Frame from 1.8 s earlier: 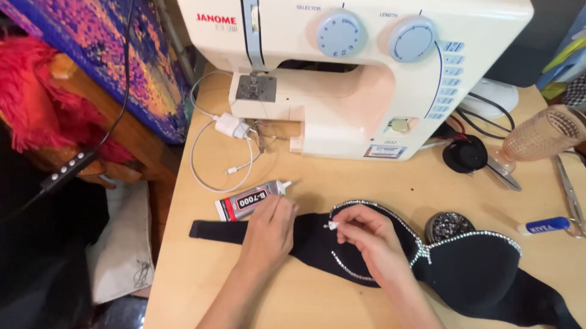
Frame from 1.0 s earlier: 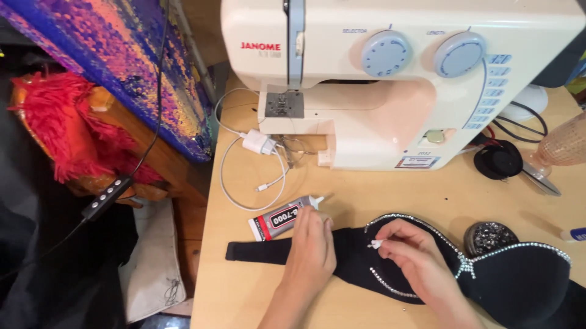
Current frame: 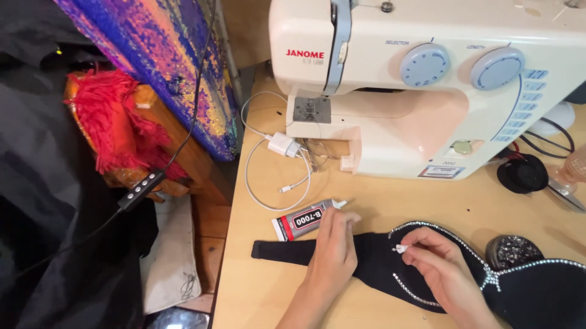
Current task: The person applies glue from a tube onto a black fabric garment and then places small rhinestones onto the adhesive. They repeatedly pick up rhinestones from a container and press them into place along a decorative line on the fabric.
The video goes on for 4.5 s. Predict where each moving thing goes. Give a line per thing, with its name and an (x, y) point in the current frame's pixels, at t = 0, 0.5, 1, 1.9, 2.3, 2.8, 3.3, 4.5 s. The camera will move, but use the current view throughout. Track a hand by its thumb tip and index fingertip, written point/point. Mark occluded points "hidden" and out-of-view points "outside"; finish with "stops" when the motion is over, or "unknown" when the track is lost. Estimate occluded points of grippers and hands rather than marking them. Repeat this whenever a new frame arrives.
white glue cap with pin: (401, 249) (402, 245) (402, 243) (410, 229) (413, 234) (403, 256) (406, 261) (398, 260)
small silver rhinestone: (394, 249) (394, 246) (394, 244) (402, 229) (403, 237) (396, 260) (401, 265) (394, 263)
left hand: (349, 226)/(356, 222) (366, 229)/(365, 227) (353, 232)/(348, 241) (369, 258)/(384, 267) (361, 259)/(387, 255) (386, 272)/(394, 252) (386, 266)/(402, 248) (382, 255)/(399, 243)
right hand: (410, 251)/(406, 246) (409, 247)/(407, 242) (410, 246)/(409, 242) (418, 227)/(414, 219) (421, 236)/(415, 230) (407, 251)/(405, 249) (409, 256)/(412, 259) (400, 258)/(407, 263)

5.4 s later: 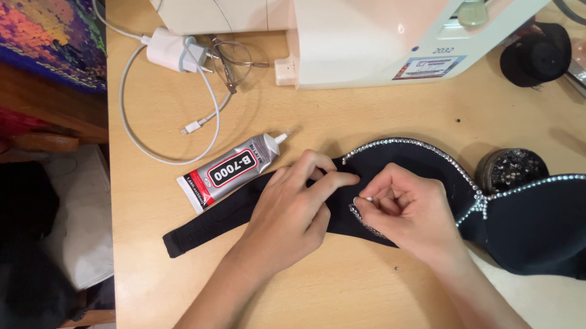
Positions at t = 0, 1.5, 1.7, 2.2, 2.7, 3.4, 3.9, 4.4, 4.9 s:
white glue cap with pin: (359, 200) (359, 203) (358, 203) (360, 203) (358, 203) (361, 203) (366, 202) (370, 200) (377, 186)
left hand: (315, 208)/(355, 180) (348, 195)/(356, 181) (346, 192)/(355, 183) (354, 208)/(349, 201) (339, 194)/(336, 192) (289, 211)/(326, 188) (294, 225)/(326, 220) (299, 229)/(330, 221) (300, 225)/(336, 221)
right hand: (358, 203)/(372, 206) (361, 208)/(371, 212) (360, 207)/(372, 210) (358, 205)/(370, 205) (356, 205)/(370, 205) (361, 206)/(371, 207) (363, 206)/(365, 207) (358, 201)/(373, 206) (385, 176)/(382, 181)

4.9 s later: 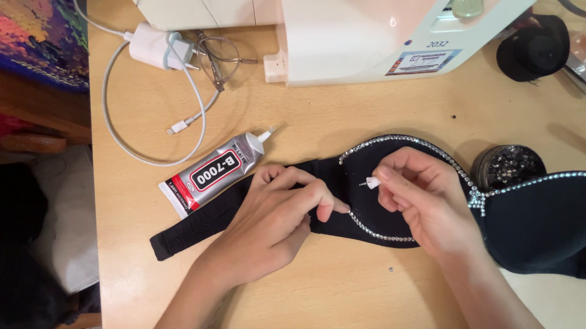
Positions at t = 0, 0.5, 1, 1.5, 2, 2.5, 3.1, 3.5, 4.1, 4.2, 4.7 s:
white glue cap with pin: (372, 183) (370, 177) (367, 176) (368, 173) (370, 171) (365, 161) (311, 129) (298, 134) (305, 137) (302, 139) (299, 140)
B-7000 glue tube: (214, 172) (214, 172) (214, 172) (214, 172) (214, 172) (192, 168) (199, 167) (210, 165) (219, 163) (218, 163) (213, 164)
left hand: (293, 224)/(329, 220) (296, 222)/(317, 215) (297, 222)/(330, 218) (296, 222)/(322, 211) (305, 215)/(318, 202) (256, 148)/(221, 187) (260, 150)/(253, 144) (271, 161)/(256, 154) (247, 161)/(245, 145) (245, 161)/(244, 150) (247, 161)/(254, 152)
right hand: (380, 172)/(377, 178) (380, 167)/(378, 174) (376, 167)/(373, 175) (378, 165)/(375, 171) (379, 162)/(377, 168) (363, 165)/(368, 163) (315, 138)/(315, 123) (303, 138)/(308, 132) (308, 144)/(312, 141) (306, 146)/(312, 142) (300, 146)/(308, 144)

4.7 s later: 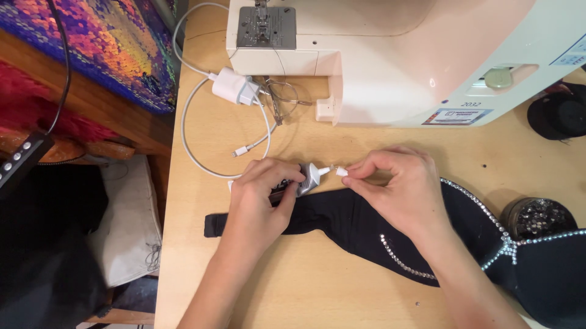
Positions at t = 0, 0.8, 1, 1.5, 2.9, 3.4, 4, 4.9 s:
white glue cap with pin: (342, 172) (346, 175) (346, 178) (351, 164) (352, 169) (354, 169) (351, 170) (349, 170)
left hand: (295, 185)/(303, 178) (294, 188)/(306, 184) (294, 187)/(304, 182) (307, 187)/(300, 175) (315, 190)/(307, 188) (317, 192)/(307, 187) (318, 190)/(309, 189) (314, 188)/(310, 190)
right hand: (343, 178)/(350, 177) (349, 182)/(356, 182) (350, 183)/(355, 183) (357, 162)/(351, 159) (354, 170)/(358, 167) (355, 169)/(361, 168) (352, 171)/(359, 169) (350, 172)/(358, 168)

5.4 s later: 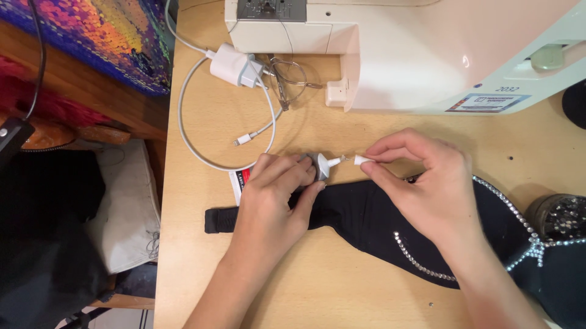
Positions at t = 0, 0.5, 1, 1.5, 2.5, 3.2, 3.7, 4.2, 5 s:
white glue cap with pin: (362, 160) (365, 158) (399, 178) (511, 195) (537, 162) (552, 165) (484, 224) (416, 244) (404, 236)
small silver rhinestone: hidden hidden hidden hidden (562, 146) (577, 150) (500, 238) (413, 271) (396, 249)
left hand: (321, 181)/(314, 183) (333, 194)/(312, 174) (334, 193)/(330, 193) (463, 226)/(466, 208) (504, 194)/(507, 184) (508, 196)/(513, 185) (366, 261)/(413, 233) (389, 264)/(401, 222) (380, 260)/(390, 220)
right hand: (363, 164)/(370, 159) (369, 160)/(380, 145) (402, 186)/(415, 172) (515, 203)/(528, 197) (541, 170)/(557, 165) (554, 171)/(576, 168) (496, 232)/(494, 221) (428, 236)/(418, 241) (412, 227)/(409, 236)

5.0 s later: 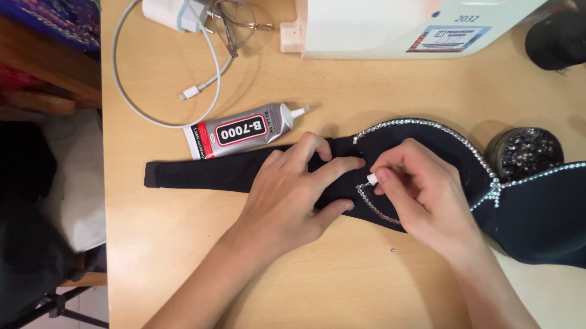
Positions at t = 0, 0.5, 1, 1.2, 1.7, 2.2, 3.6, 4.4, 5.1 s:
white glue cap with pin: (373, 179) (370, 180) (370, 181) (375, 178) (375, 175) hidden (365, 185) (388, 157) (388, 157)
left hand: (349, 204)/(358, 163) (352, 176)/(363, 164) (347, 179)/(359, 175) (321, 189)/(352, 189) (305, 198)/(355, 189) (320, 193)/(350, 194) (315, 207)/(355, 189) (316, 208)/(359, 189) (320, 206)/(362, 190)
right hand: (381, 169)/(377, 178) (378, 173)/(378, 179) (377, 174)/(379, 180) (375, 175)/(380, 180) (369, 170)/(378, 177) (357, 172)/(378, 184) (357, 163)/(388, 188) (399, 133)/(400, 166) (401, 134)/(401, 165)

